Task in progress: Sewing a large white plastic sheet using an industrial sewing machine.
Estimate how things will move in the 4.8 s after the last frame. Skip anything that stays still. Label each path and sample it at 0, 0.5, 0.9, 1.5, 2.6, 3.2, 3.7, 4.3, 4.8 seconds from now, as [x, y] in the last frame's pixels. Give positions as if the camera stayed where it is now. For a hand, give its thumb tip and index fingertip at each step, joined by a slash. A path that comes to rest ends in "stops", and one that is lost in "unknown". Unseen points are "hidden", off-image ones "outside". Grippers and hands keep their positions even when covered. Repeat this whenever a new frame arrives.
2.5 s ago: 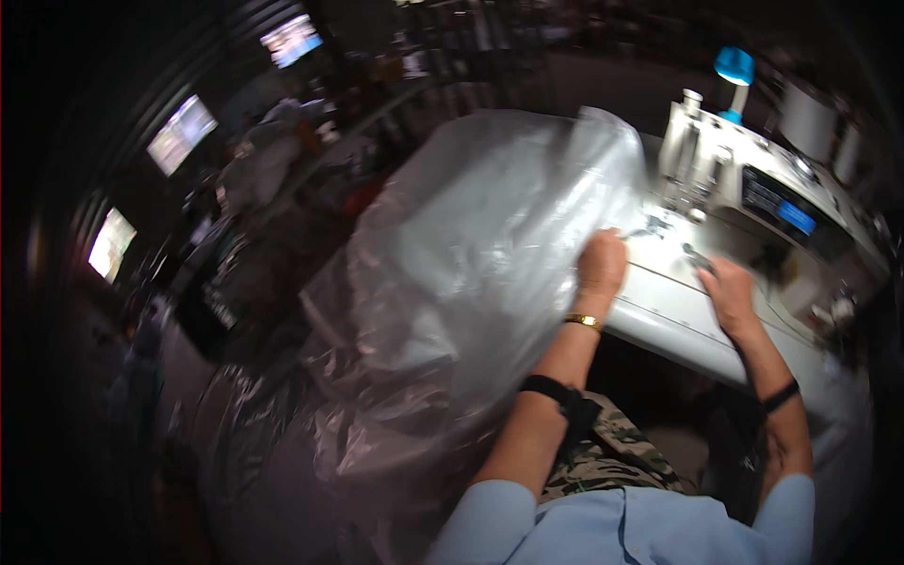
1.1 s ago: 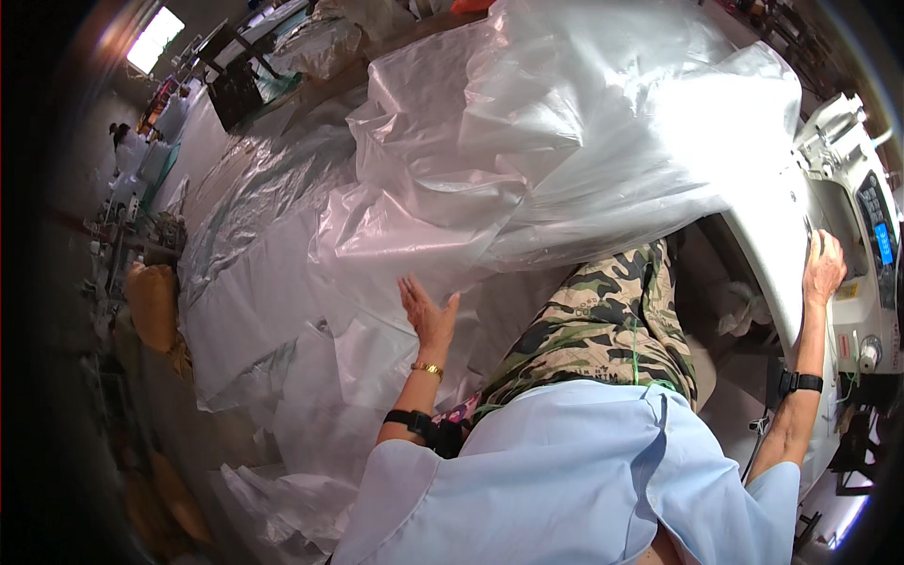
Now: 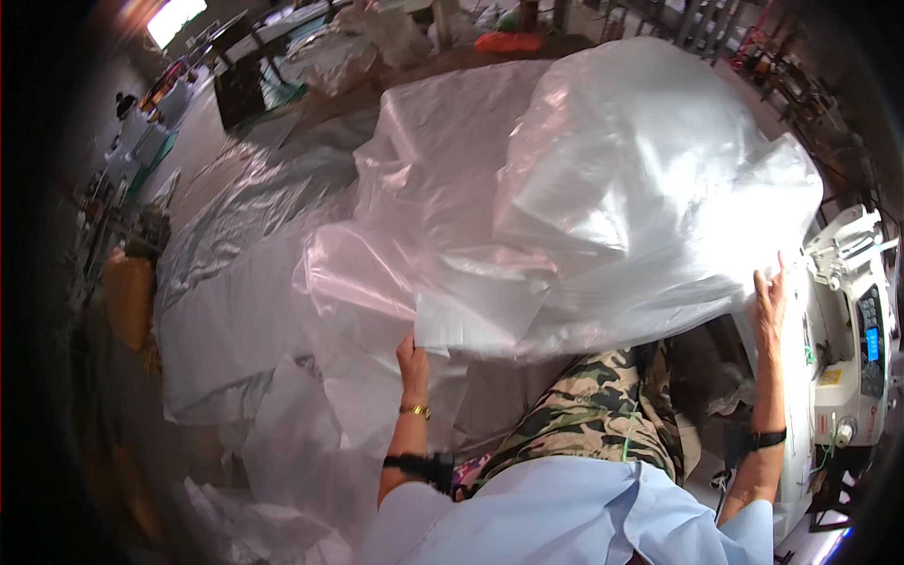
large translucent plastic bag: [636, 191] [596, 127] [389, 60] [451, 28] [451, 28] [451, 28] hidden hidden hidden
large white plastic sheet: [466, 314] [485, 350] [442, 338] [516, 280] [661, 306] [545, 236] [644, 286] [560, 237] [690, 326]
left hand: [421, 332]/[425, 333] [577, 489]/[603, 480] [569, 321]/[576, 298] [549, 135]/[559, 110] [684, 214]/[727, 144] outside [682, 166]/[668, 152] outside [724, 194]/[720, 195]
right hand: [757, 270]/[779, 250] [528, 236]/[528, 221] [601, 209]/[576, 198] [580, 275]/[612, 246] [710, 171]/[684, 170] [601, 288]/[589, 310] [696, 171]/[668, 175] [623, 298]/[624, 323] [737, 245]/[733, 262]

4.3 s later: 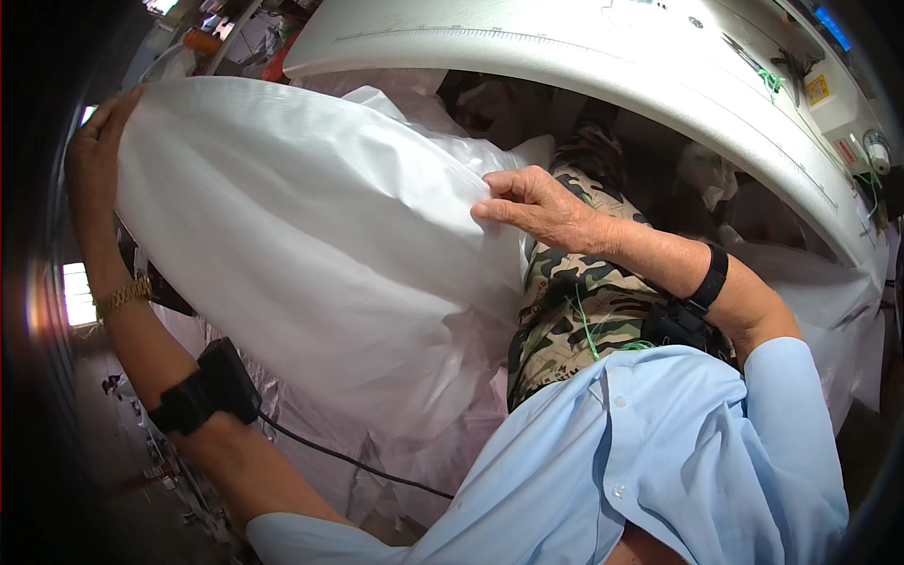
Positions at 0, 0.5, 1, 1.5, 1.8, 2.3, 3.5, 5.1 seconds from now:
large white plastic sheet: [339, 240] [510, 202] [516, 167] [623, 148] [635, 165] [600, 182] [524, 204] [355, 181]
smaller white plastic panel: [826, 311] [826, 311] [826, 311] [826, 311] [824, 341] [842, 337] [821, 382] [820, 164]
left hand: [136, 101]/[132, 100] [417, 26]/[419, 31] outside [671, 230]/[685, 220] [688, 257]/[698, 249] [699, 277]/[703, 259] [704, 249]/[716, 248] [407, 15]/outside
right hand: [470, 207]/[505, 222] [493, 53]/[530, 66] [601, 199]/[600, 212] [704, 255]/[707, 254] [772, 320]/[774, 315] [872, 295]/[866, 289] unknown

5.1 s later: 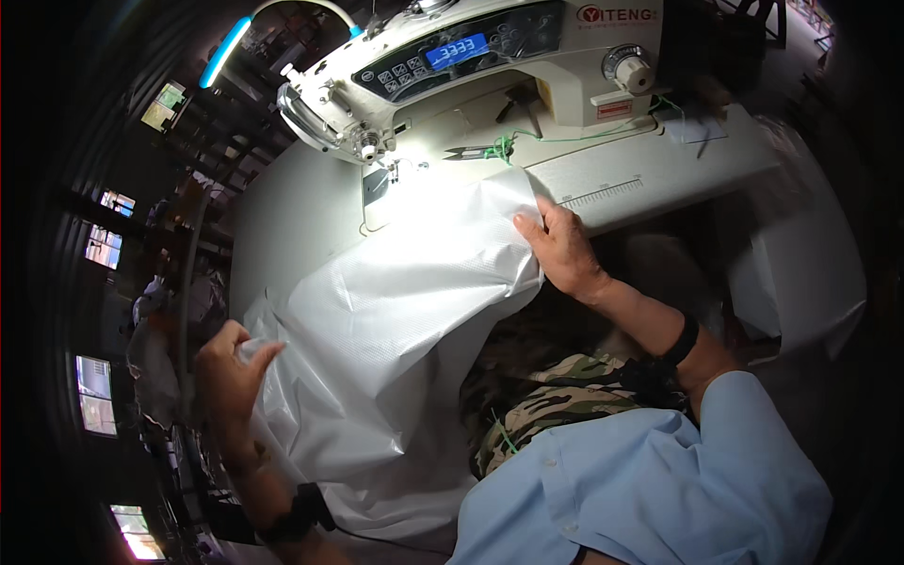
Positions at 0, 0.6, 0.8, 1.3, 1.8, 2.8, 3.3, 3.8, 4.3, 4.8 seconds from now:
large white plastic sheet: [290, 438] [288, 449] [320, 409] [326, 415] [324, 431] [296, 446] [281, 466] [370, 361] [384, 341] [370, 305]
smaller white plastic panel: [410, 318] [445, 338] [512, 342] [489, 380] [444, 449] [397, 425] [412, 426] [423, 418] [405, 389] [368, 375]
left hand: [260, 341]/[242, 339] [394, 292]/[382, 282] [483, 231]/[482, 245] [497, 264]/[496, 265] [499, 295]/[479, 281] [434, 312]/[403, 317] [423, 304]/[392, 243] [290, 263]/[271, 302] [247, 267]/[242, 294] [228, 249]/[224, 291]
right hand: [519, 217]/[520, 220] [485, 284]/[473, 280] [521, 304]/[515, 284] [525, 232]/[534, 247] [522, 301]/[500, 291] [529, 256]/[526, 260] [460, 275]/[445, 262] [442, 370]/[432, 359] [406, 353]/[420, 354] [408, 382]/[381, 371]

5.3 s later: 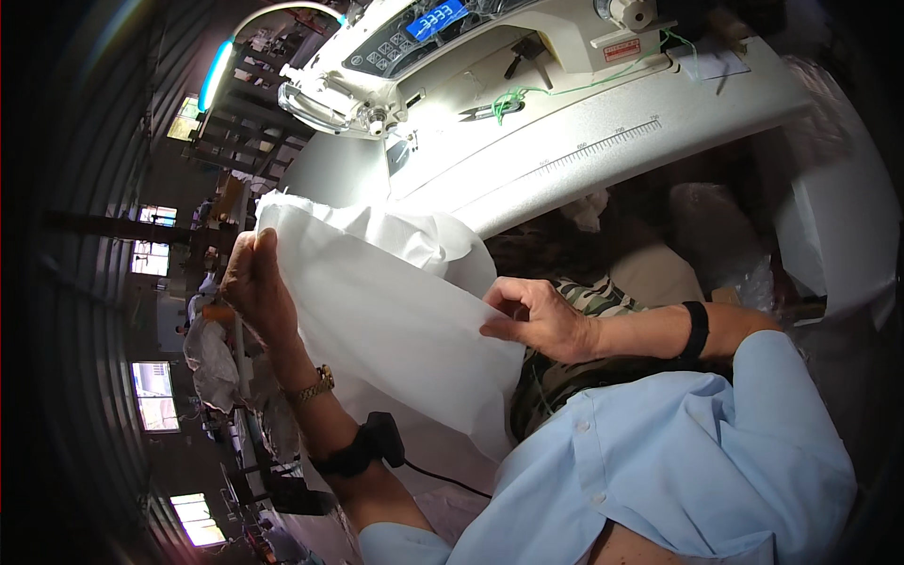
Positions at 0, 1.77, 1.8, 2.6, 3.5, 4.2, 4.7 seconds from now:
large white plastic sheet: [395, 261] [390, 252] [390, 252] [371, 316] [355, 384] [365, 388] [352, 391]
smaller white plastic panel: [395, 325] [403, 331] [402, 331] [417, 349] [520, 332] [515, 329] [501, 328]
left hand: [264, 227]/[271, 250] [256, 234]/[274, 267] [256, 233]/[274, 266] [208, 316]/[212, 306] [455, 242]/[461, 250] [476, 219]/[488, 249] [449, 211]/[452, 218]
right hand: [480, 332]/[486, 319] [452, 307]/[443, 301] [452, 309]/[446, 302] [431, 244]/[437, 232] [496, 261]/[492, 209] [523, 258]/[495, 215] [543, 262]/[521, 232]

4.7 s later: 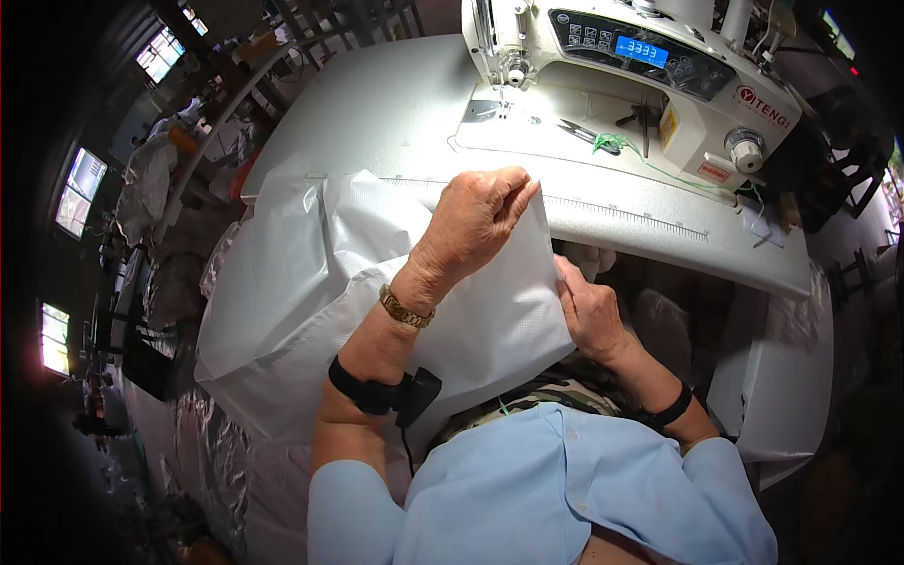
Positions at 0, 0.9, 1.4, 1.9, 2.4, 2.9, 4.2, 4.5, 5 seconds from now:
large white plastic sheet: [304, 297] [272, 293] [301, 265] [304, 265] [313, 246] [327, 207] [343, 188] stops
smaller white plastic panel: [494, 318] [477, 275] [503, 252] [500, 244] [470, 255] [473, 247] [486, 218] stops
left hand: [531, 188]/[522, 196] [524, 96]/[518, 121] [522, 135]/[513, 140] [512, 131]/[499, 128] [497, 186]/[501, 141] [494, 179]/[494, 139] [490, 143]/[498, 134] [483, 149]/[496, 139] [479, 152]/[493, 142]
right hand: [558, 282]/[556, 247] [536, 172]/[538, 111] [533, 147]/[531, 143] [520, 156]/[516, 142] [501, 153]/[511, 146] [499, 155]/[504, 139] [520, 98]/[515, 92] stops

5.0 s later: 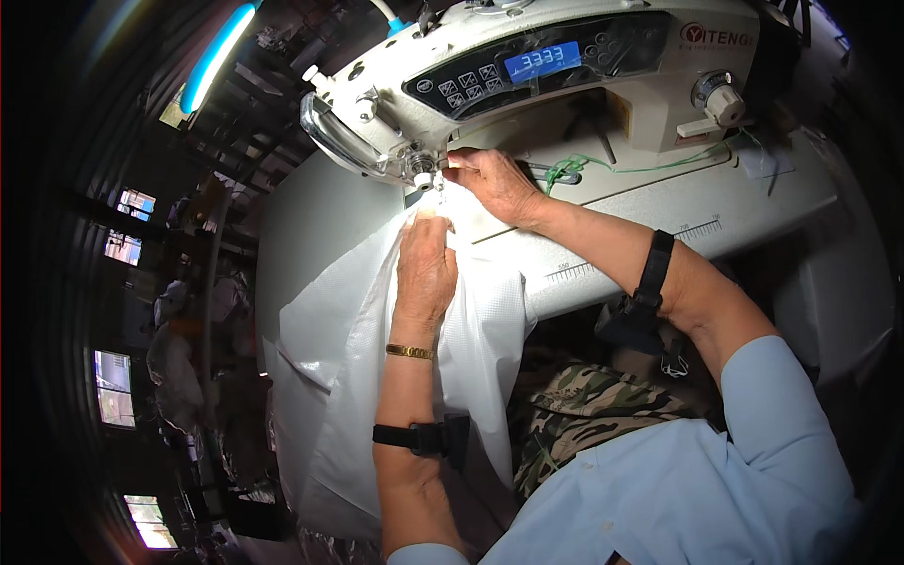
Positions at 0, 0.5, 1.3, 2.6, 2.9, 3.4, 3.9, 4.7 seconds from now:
large white plastic sheet: [339, 367] [338, 375] [374, 373] [390, 396] [384, 398] [389, 385] [381, 399] [390, 418]
smaller white plastic panel: [483, 318] [477, 322] [475, 339] [534, 361] [535, 362] [533, 367] [515, 363] [534, 380]
left hand: [442, 249]/[448, 231] [445, 235]/[444, 210] [468, 504]/[469, 504] [455, 472]/[447, 463] [478, 471]/[469, 461] [498, 450]/[475, 440] [457, 454]/[457, 446] [511, 452]/[499, 429]
right hand: [450, 172]/[444, 168] [441, 176]/[448, 172] [492, 348]/[481, 325] [570, 406]/[585, 399] [500, 422]/[512, 415] [503, 495]/[499, 491] [510, 397]/[515, 383] [517, 461]/[506, 437]

